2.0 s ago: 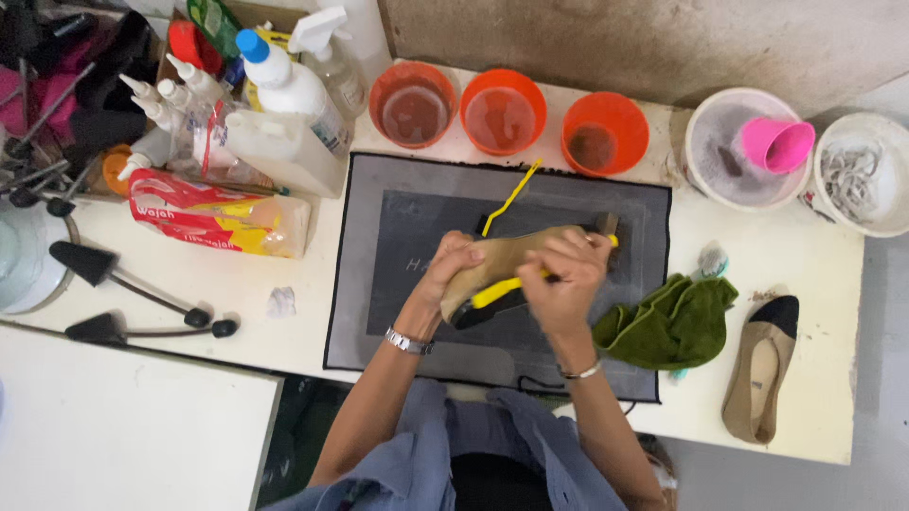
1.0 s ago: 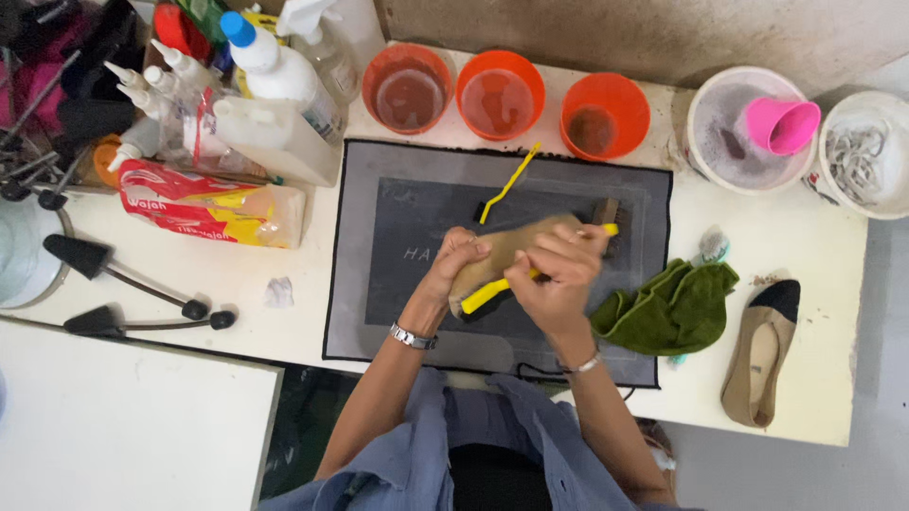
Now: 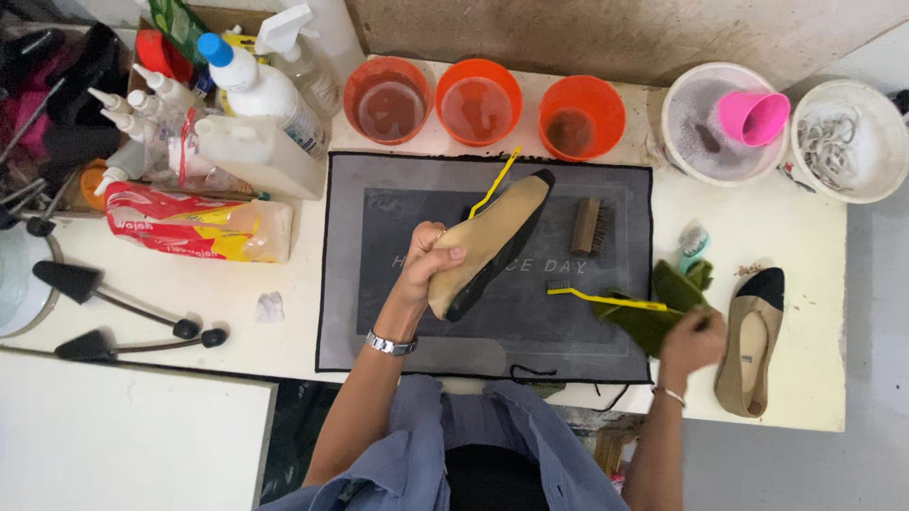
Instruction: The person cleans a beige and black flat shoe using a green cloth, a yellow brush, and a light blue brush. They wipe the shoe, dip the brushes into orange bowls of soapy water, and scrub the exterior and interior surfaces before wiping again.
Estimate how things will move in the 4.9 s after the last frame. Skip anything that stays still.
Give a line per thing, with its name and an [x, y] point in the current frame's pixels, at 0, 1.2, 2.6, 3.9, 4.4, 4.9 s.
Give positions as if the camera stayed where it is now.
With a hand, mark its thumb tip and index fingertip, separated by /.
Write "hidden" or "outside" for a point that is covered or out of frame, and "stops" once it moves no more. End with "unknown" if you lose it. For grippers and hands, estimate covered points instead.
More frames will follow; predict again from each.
beige flat shoe with black toe: [490, 244] [499, 225] hidden [499, 222] [515, 225] [492, 197]
green cloth: [659, 309] [573, 251] [521, 246] [549, 252] [624, 265] [537, 321]
left hand: [463, 257]/[446, 276] [512, 243]/[512, 271] [475, 221]/[480, 241] [447, 223]/[506, 214] [469, 192]/[505, 199] [473, 205]/[490, 203]
right hand: [702, 308]/[703, 311] [549, 304]/[553, 318] [505, 314]/[510, 306] [559, 292]/[549, 300] [682, 292]/[663, 275] [610, 318]/[586, 303]

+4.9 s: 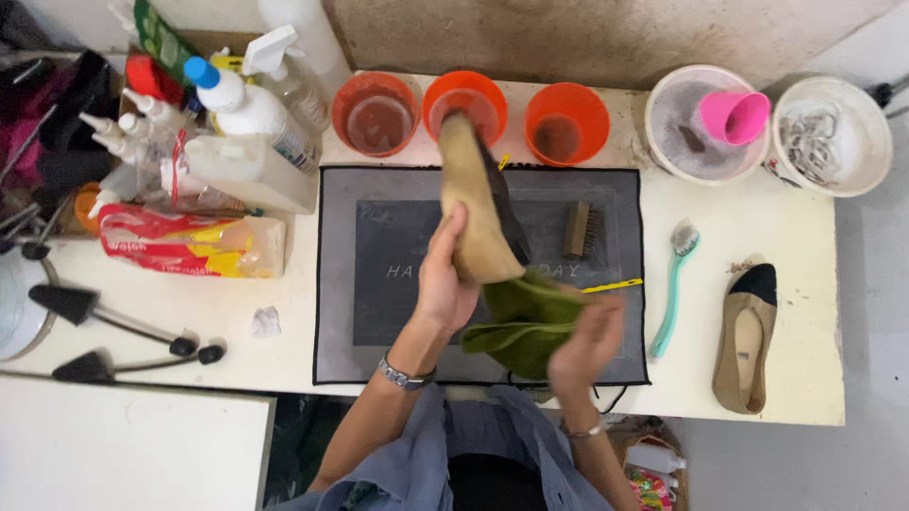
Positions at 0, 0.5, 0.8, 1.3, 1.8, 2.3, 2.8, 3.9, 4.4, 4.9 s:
beige flat shoe with black toe: [477, 203] [470, 230] [498, 245] [510, 257] [500, 260] [403, 246] [362, 254] [381, 283] [397, 263] [401, 272]
yellow brush: [605, 287] [605, 287] [605, 287] [605, 287] [605, 287] [605, 287] [579, 285] [395, 113] [414, 109] [502, 102]
green cloth: [525, 324] [524, 291] [528, 281] [545, 286] [533, 300] [666, 305] stops
left hand: [459, 211]/[477, 209] [456, 288]/[461, 293] [481, 327]/[484, 338] [509, 356]/[490, 358] [517, 306]/[534, 263] [327, 281]/[382, 226] [276, 282]/[323, 225] [305, 290]/[366, 245] [323, 272]/[396, 230] [323, 266]/[403, 227]
right hand: [597, 317]/[574, 304] [477, 330]/[474, 304] [509, 296]/[495, 291] [522, 255]/[545, 216] [509, 279]/[521, 250] [633, 292]/[664, 272] [575, 296]/[566, 278] [396, 123]/[397, 110] [411, 120]/[417, 116] [497, 106]/[498, 96]

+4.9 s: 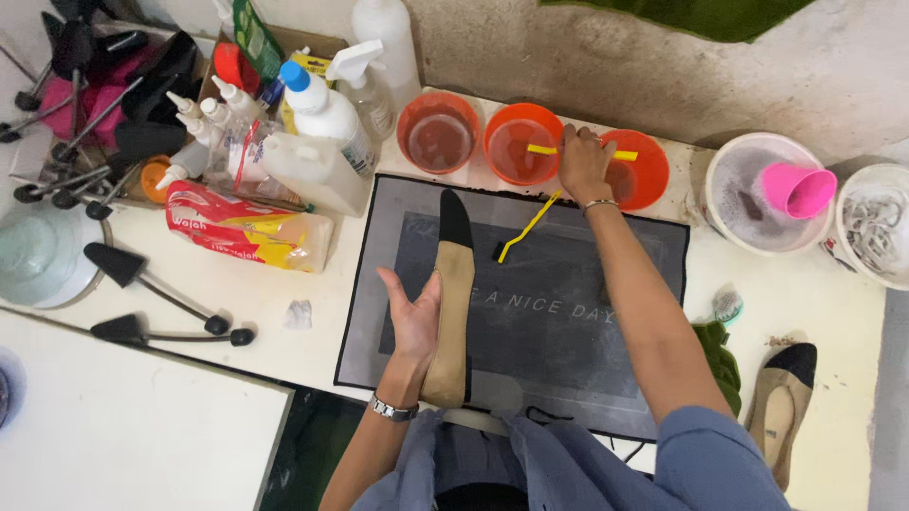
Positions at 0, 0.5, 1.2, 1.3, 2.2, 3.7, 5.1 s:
beige flat shoe with black toe: [452, 298] [460, 294] [499, 310] [492, 318] [511, 327] [499, 341] [506, 298]
yellow brush: [582, 152] [595, 140] [602, 240] [576, 274] [638, 249] [569, 274] [546, 318]
left hand: [379, 281]/[458, 254] [383, 276]/[471, 253] [421, 265]/[520, 258] [419, 264]/[523, 258] [429, 273]/[531, 272] [429, 265]/[535, 269] [422, 283]/[513, 246]
right hand: [562, 145]/[564, 136] [574, 135]/[578, 137] [534, 252]/[560, 266] [514, 274]/[541, 282] [558, 255]/[579, 276] [518, 278]/[544, 288] [538, 314]/[527, 295]

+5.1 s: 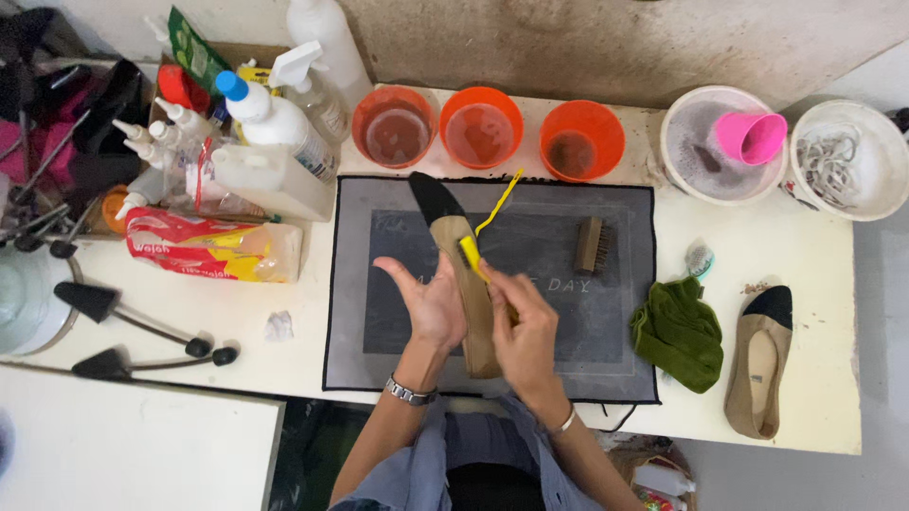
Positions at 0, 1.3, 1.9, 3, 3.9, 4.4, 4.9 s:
beige flat shoe with black toe: [464, 277] [467, 301] [469, 307] [469, 304] [464, 307] stops
yellow brush: [494, 287] [509, 295] [503, 315] [550, 303] [559, 288] stops
green cloth: [679, 332] [679, 332] [679, 332] [679, 332] [612, 340] [507, 268] [509, 267]
left hand: [378, 272]/[467, 226] [401, 266]/[472, 260] [408, 269]/[474, 267] [407, 276]/[473, 269] [410, 271]/[475, 275] stops
right hand: [496, 288]/[482, 270] [490, 285]/[486, 281] [485, 299]/[480, 295] [534, 297]/[532, 290] [622, 329]/[635, 318] [494, 294]/[475, 271] [489, 287]/[482, 263]

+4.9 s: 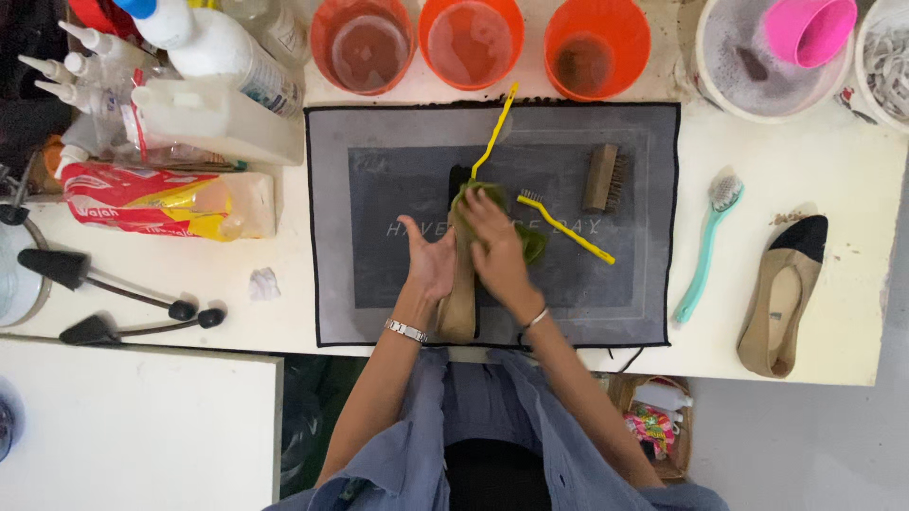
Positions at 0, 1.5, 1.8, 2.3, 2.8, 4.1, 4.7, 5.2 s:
beige flat shoe with black toe: [459, 261] [468, 257] [477, 255] [460, 255] [452, 256] [422, 221] [436, 205] [439, 201]
green cloth: [504, 224] [502, 248] [510, 228] [496, 256] [479, 266] [571, 328] [576, 340] [576, 340]
left hand: [396, 218]/[466, 217] [403, 219]/[478, 213] [408, 224]/[478, 210] [392, 233]/[467, 212] [382, 240]/[451, 211] [356, 175]/[416, 181] [500, 271]/[480, 253] [492, 279]/[482, 255]
right hand: [484, 237]/[476, 209] [478, 237]/[466, 223] [474, 204]/[471, 193] [467, 241]/[456, 231] [457, 269]/[446, 264] [552, 321]/[550, 308] [575, 262]/[579, 240] [588, 206]/[619, 193]

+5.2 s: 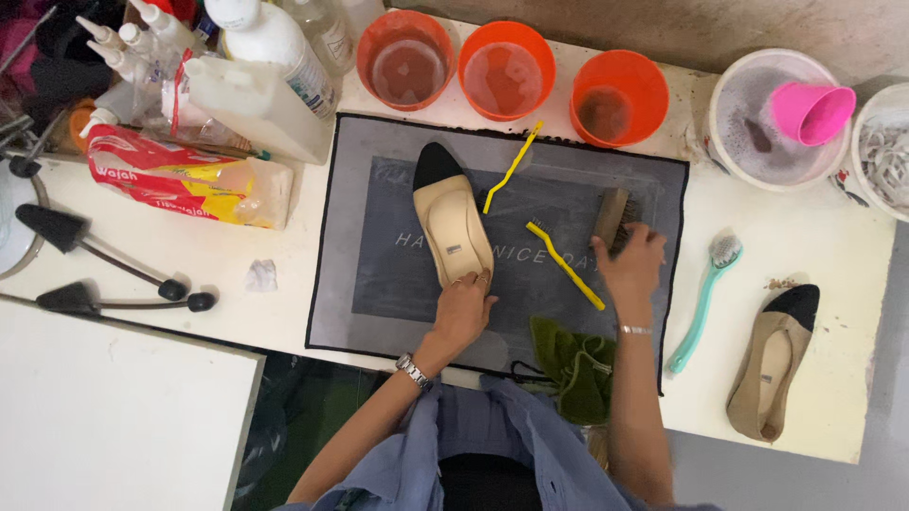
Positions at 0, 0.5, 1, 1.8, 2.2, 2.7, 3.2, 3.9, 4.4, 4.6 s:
light blue brush: [704, 302] [704, 302] [682, 163] [553, 40] [548, 64] [505, 262] [505, 273] [468, 221] [467, 246] [456, 230]
left hand: [494, 304]/[488, 280] [490, 303]/[488, 276] [487, 310]/[487, 280] [512, 298]/[508, 253] [419, 243]/[410, 224] [398, 199]/[402, 173] [403, 200]/[406, 171] stops
right hand: [597, 245]/[628, 237] [694, 284]/[753, 291] [706, 229]/[692, 205] [585, 74]/[578, 62] [578, 100]/[570, 90] [538, 287]/[534, 287] [527, 298]/[518, 285] [489, 259]/[478, 244] [496, 273]/[487, 262] [479, 256]/[472, 250]

